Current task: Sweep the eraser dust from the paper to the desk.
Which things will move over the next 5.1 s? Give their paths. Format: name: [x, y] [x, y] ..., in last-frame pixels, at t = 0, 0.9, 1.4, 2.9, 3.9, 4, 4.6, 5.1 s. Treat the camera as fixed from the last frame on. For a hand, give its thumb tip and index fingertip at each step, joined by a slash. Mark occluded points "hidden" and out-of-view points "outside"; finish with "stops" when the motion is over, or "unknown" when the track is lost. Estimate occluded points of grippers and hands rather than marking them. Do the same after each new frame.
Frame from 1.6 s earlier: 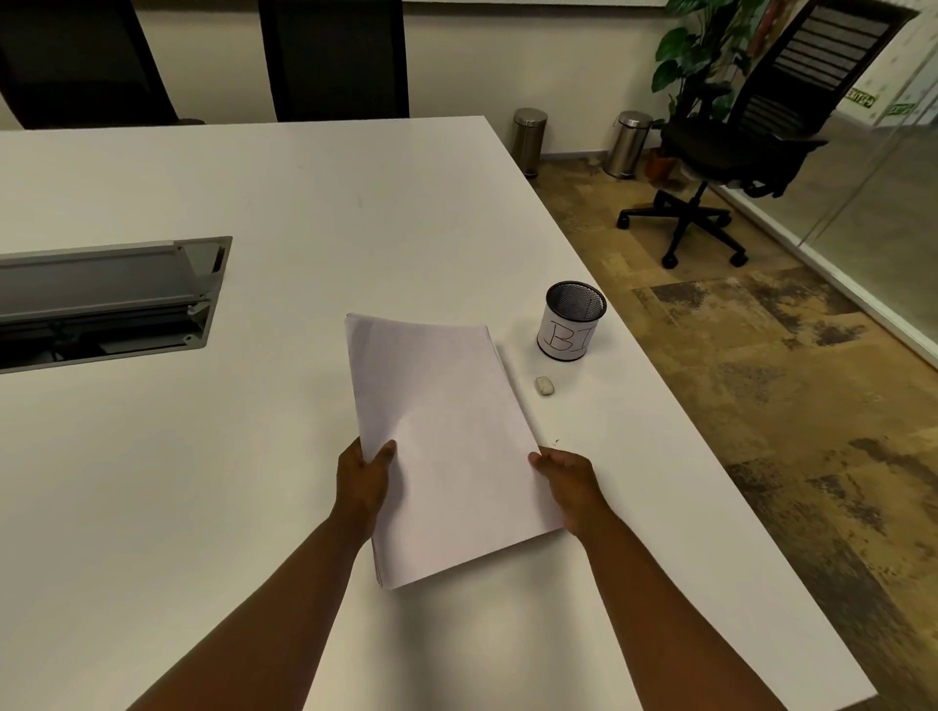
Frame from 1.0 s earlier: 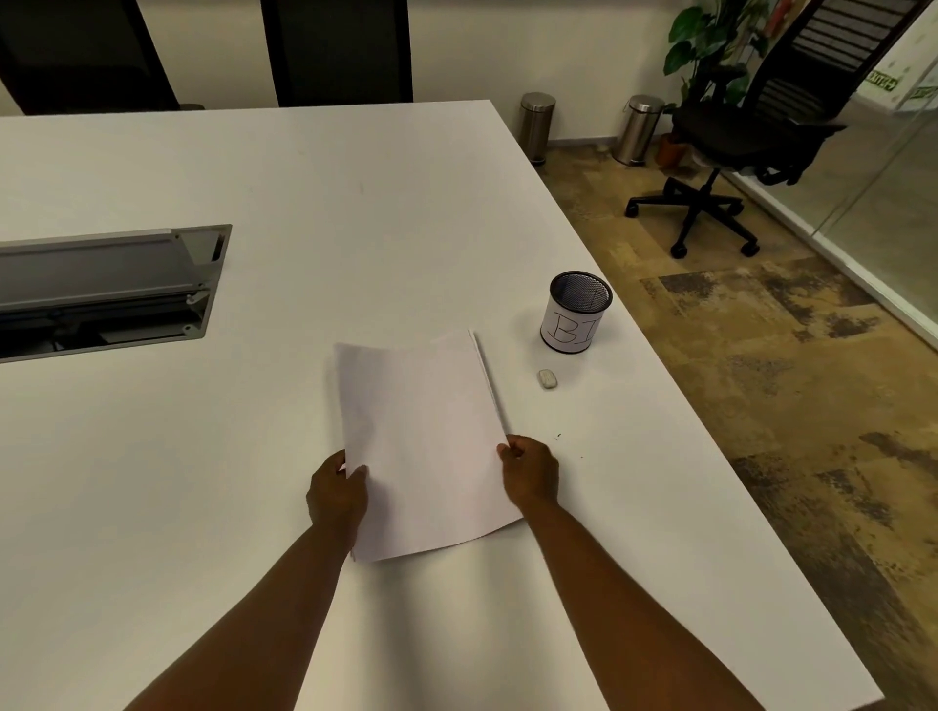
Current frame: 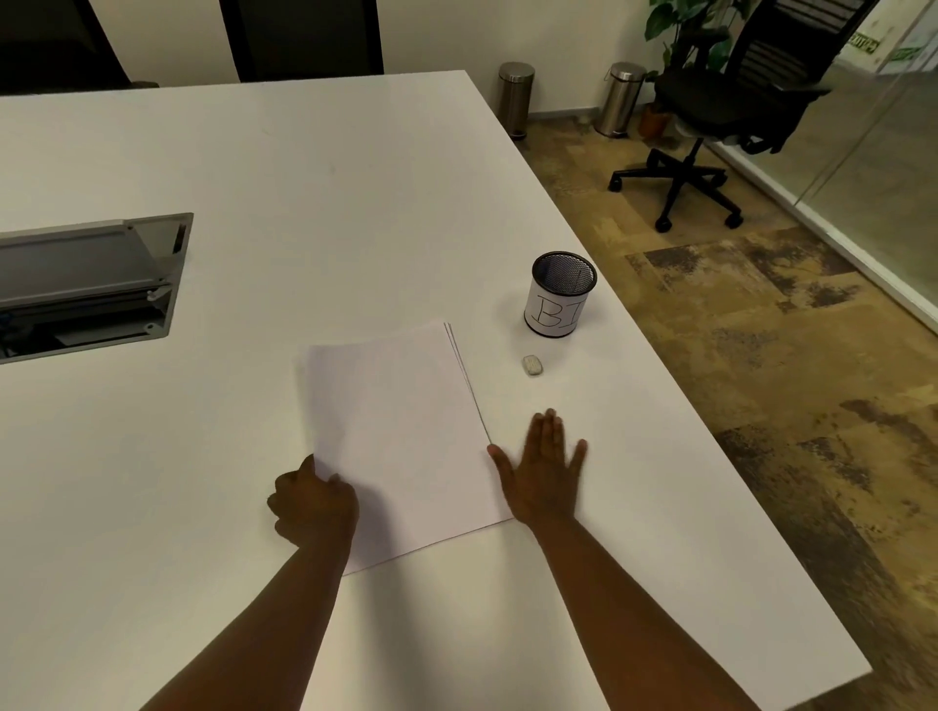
left hand: [328, 482]/[312, 469] [472, 522]/[417, 437] [468, 522]/[417, 438] stops
right hand: [497, 441]/[545, 419] [491, 472]/[534, 428] [480, 463]/[538, 430] [568, 495]/[636, 481] [569, 521]/[639, 505] [595, 525]/[675, 536] [598, 550]/[684, 569] [570, 488]/[640, 475]

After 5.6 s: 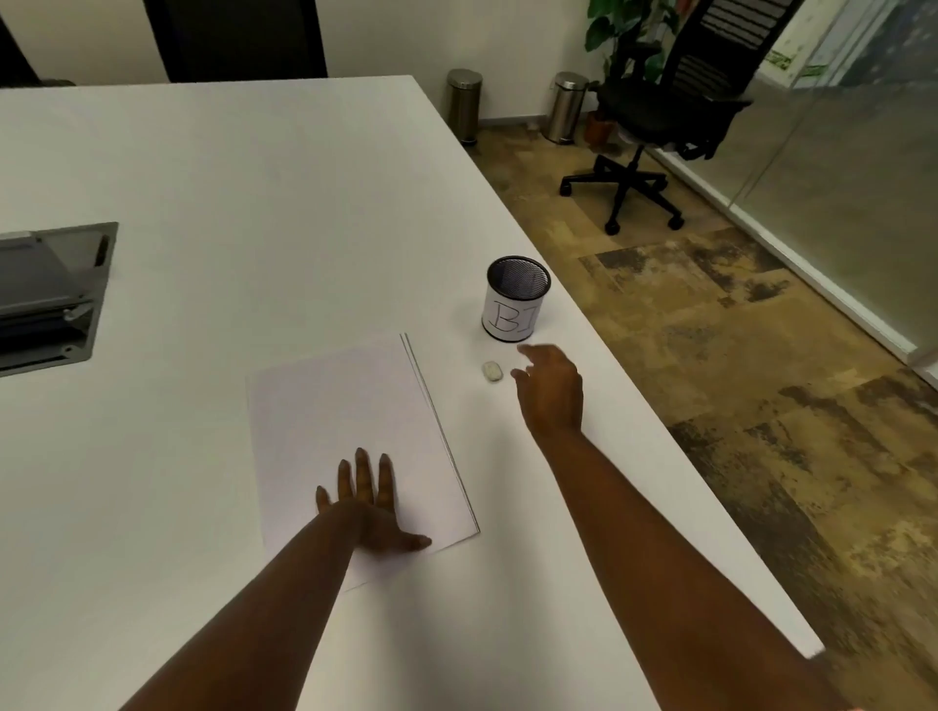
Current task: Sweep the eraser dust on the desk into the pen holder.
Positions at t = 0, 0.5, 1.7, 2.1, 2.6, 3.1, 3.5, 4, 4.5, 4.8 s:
black mesh pen holder with white label: [514, 299] [518, 305] [588, 511] [724, 624] outside outside outside outside outside outside
left hand: [429, 540]/[382, 458] [427, 548]/[381, 459] [611, 567]/[581, 450] [745, 694]/[719, 558] [731, 644]/[693, 542] [680, 658]/[653, 549] outside/[743, 664] outside/[676, 605] outside outside
right hand: [519, 371]/[525, 342] [531, 309]/[529, 301] [601, 543]/[591, 518] [663, 651]/[807, 586] outside outside outside outside outside outside

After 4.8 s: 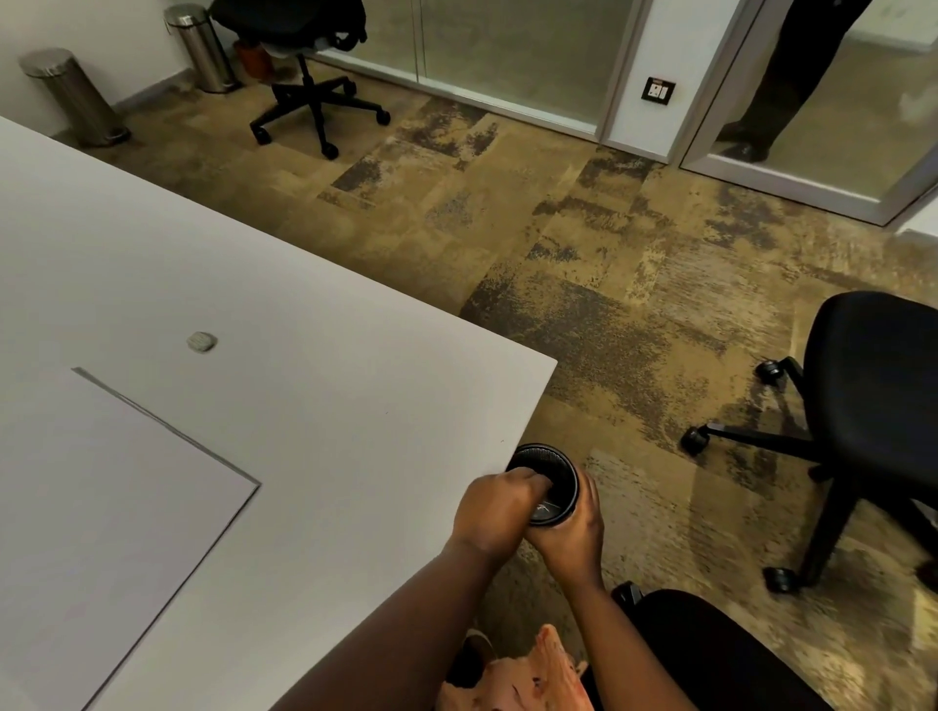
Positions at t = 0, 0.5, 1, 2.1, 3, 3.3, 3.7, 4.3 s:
left hand: [533, 502]/[547, 475] [412, 427]/[363, 387] [531, 505]/[527, 438] [492, 461]/[445, 406] [538, 477]/[536, 483] [534, 509]/[502, 453] [539, 549]/[550, 533] [490, 467]/[450, 419]
right hand: [508, 513]/[564, 461] [502, 513]/[560, 461] [499, 511]/[555, 466] [503, 517]/[562, 464] [514, 512]/[568, 461] [523, 513]/[570, 465] [532, 506]/[569, 464] [505, 515]/[563, 462]

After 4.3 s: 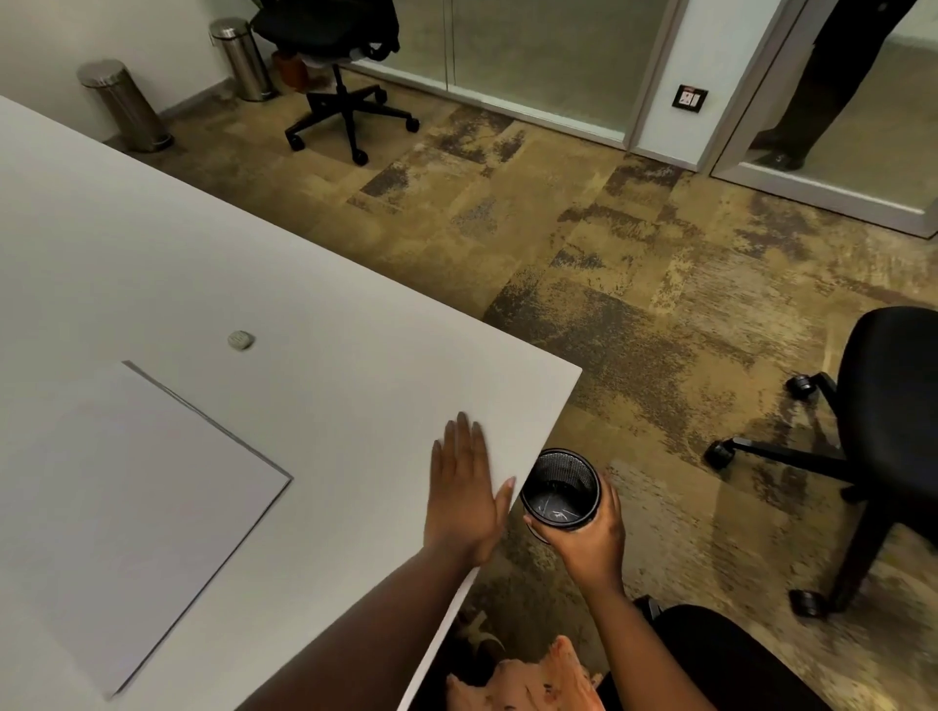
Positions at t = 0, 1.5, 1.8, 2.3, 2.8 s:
black mesh pen holder with white label: [560, 491] [423, 342] [326, 309] [229, 259] [215, 271]
left hand: [515, 471]/[475, 423] [224, 423]/[116, 376] [179, 466]/[54, 436] [188, 467]/[75, 446] [181, 470]/[76, 456]
right hand: [527, 519]/[586, 469] [382, 376]/[449, 293] [298, 343]/[343, 256] [214, 286]/[242, 213] [200, 294]/[226, 227]

